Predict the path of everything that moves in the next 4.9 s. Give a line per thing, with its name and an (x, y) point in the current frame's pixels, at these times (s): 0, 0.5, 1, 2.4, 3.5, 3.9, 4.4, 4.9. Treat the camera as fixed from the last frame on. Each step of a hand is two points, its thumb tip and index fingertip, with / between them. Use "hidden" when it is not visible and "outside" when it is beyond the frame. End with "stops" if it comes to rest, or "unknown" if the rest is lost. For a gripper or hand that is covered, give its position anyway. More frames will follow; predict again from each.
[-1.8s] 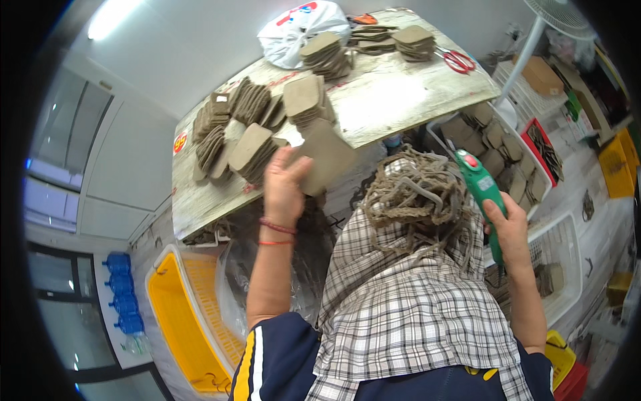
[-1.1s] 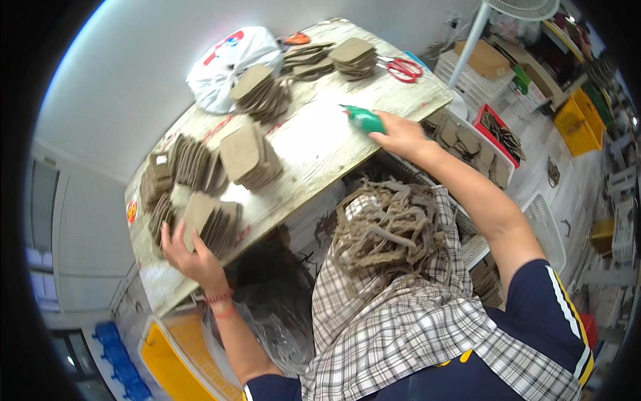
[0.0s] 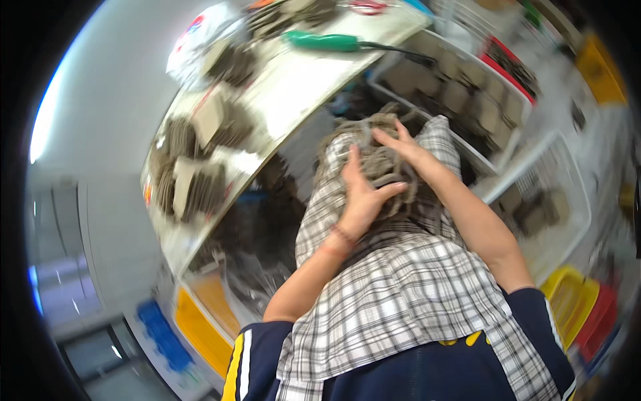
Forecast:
bundle of fabric trimmings: (376, 165) (329, 174) (291, 231) hidden hidden hidden hidden hidden
small stack of olive pads: hidden hidden hidden (543, 220) (529, 221) (529, 221) (528, 220) (521, 226)
left hand: (400, 185)/(352, 146) (357, 192)/(311, 156) (277, 229)/(280, 219) (316, 118)/(312, 107) (362, 123)/(357, 116) (358, 124)/(354, 118) (365, 135)/(344, 120) (286, 152)/(277, 134)
right hand: (378, 130)/(391, 127) (315, 168)/(333, 157) (279, 230)/(289, 197) (500, 209)/(496, 208) (530, 231)/(513, 232) (530, 231)/(515, 230) (531, 227)/(519, 230) (526, 228)/(516, 244)

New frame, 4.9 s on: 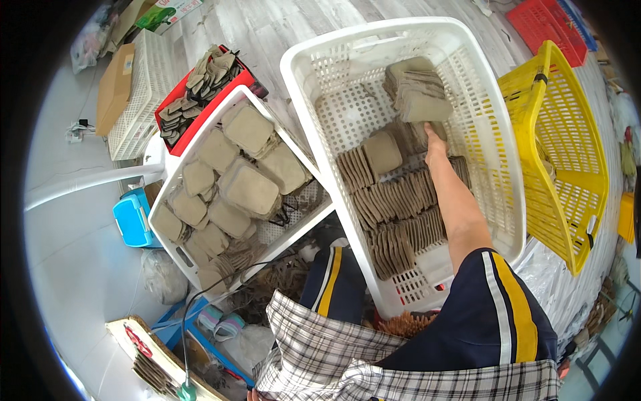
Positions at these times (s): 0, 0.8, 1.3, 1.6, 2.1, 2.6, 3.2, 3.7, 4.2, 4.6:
green electric scissors: (187, 392) (187, 392) (187, 392) (187, 392) (187, 392) (187, 392) (187, 392) (189, 394) (182, 366) (177, 352)
stack of fuzzy olive pads with white label: (419, 92) (413, 95) (412, 102) (408, 103) (393, 150) (254, 304) outside outside outside outside
left hand: outside (274, 389)/(259, 386) outside/(260, 400) (264, 393)/(260, 388) (241, 350)/(241, 328) (257, 293)/(255, 263) outside/(225, 400) outside outside outside
right hand: (428, 125)/(443, 140) (412, 124)/(421, 88) (422, 109)/(421, 65) (423, 109)/(424, 76) (421, 149)/(427, 131) (293, 289)/(283, 300) outside outside/(225, 399) (195, 381)/(178, 376) (190, 367)/(172, 361)

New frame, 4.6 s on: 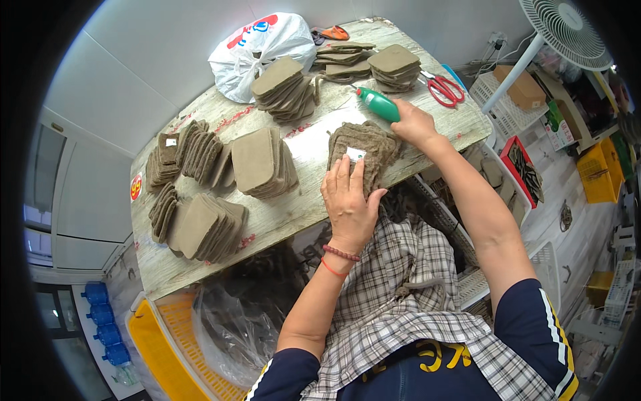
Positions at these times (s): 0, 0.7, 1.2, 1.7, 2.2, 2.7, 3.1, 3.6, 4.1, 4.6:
green electric scissors: (381, 105) (455, 228) (444, 272) (450, 270) (464, 263) (465, 277) (464, 282) (460, 287) (454, 275) (450, 284)
olive fabric pad: hidden (300, 159) (366, 191) (390, 201) (410, 232) (396, 242) (390, 240) (395, 247) (402, 262) (370, 260)
left hand: (378, 190)/(361, 159) (301, 175)/(292, 159) (363, 211)/(360, 189) (391, 226)/(386, 202) (410, 252)/(409, 229) (383, 254)/(384, 226) (376, 251)/(375, 223) (380, 256)/(383, 229) (389, 270)/(394, 245) (364, 251)/(363, 238)
right hand: (393, 124)/(396, 103) (467, 255)/(458, 241) (449, 306)/(449, 283) (456, 307)/(454, 284) (472, 301)/(465, 280) (478, 313)/(473, 291) (475, 315)/(469, 295) (474, 319)/(469, 296) (465, 308)/(460, 290) (466, 311)/(456, 296)

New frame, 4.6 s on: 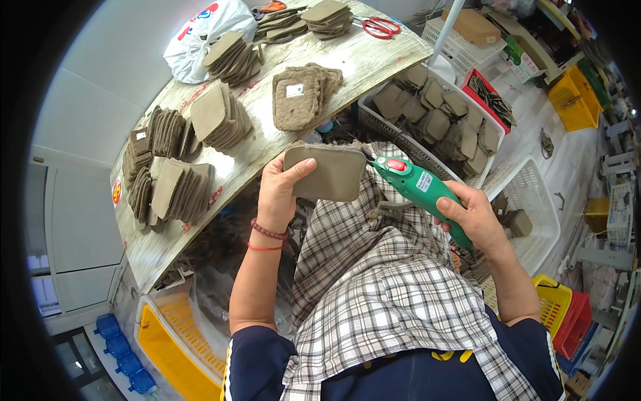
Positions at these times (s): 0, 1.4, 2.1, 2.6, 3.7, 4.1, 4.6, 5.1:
green electric scissors: (420, 186) (408, 201) (403, 199) (395, 203) (437, 189) (428, 193) (417, 181) (415, 172)
olive fabric pad: (324, 172) (319, 196) (322, 201) (333, 208) (136, 196) hidden hidden hidden
olive fabric pad: hidden hidden hidden hidden hidden hidden (258, 91) (318, 97)
left hand: (315, 163)/(313, 153) (306, 183)/(308, 175) (315, 188)/(315, 183) (328, 194)/(328, 187) (156, 184)/(137, 180) (319, 114)/(287, 96) (267, 110)/(257, 90) (317, 111)/(313, 98)
right hand: (439, 199)/(428, 194) (426, 217)/(420, 201) (419, 219)/(415, 202) (413, 221)/(410, 203) (445, 205)/(443, 199) (433, 211)/(434, 202) (420, 202)/(423, 190) (420, 194)/(421, 177)

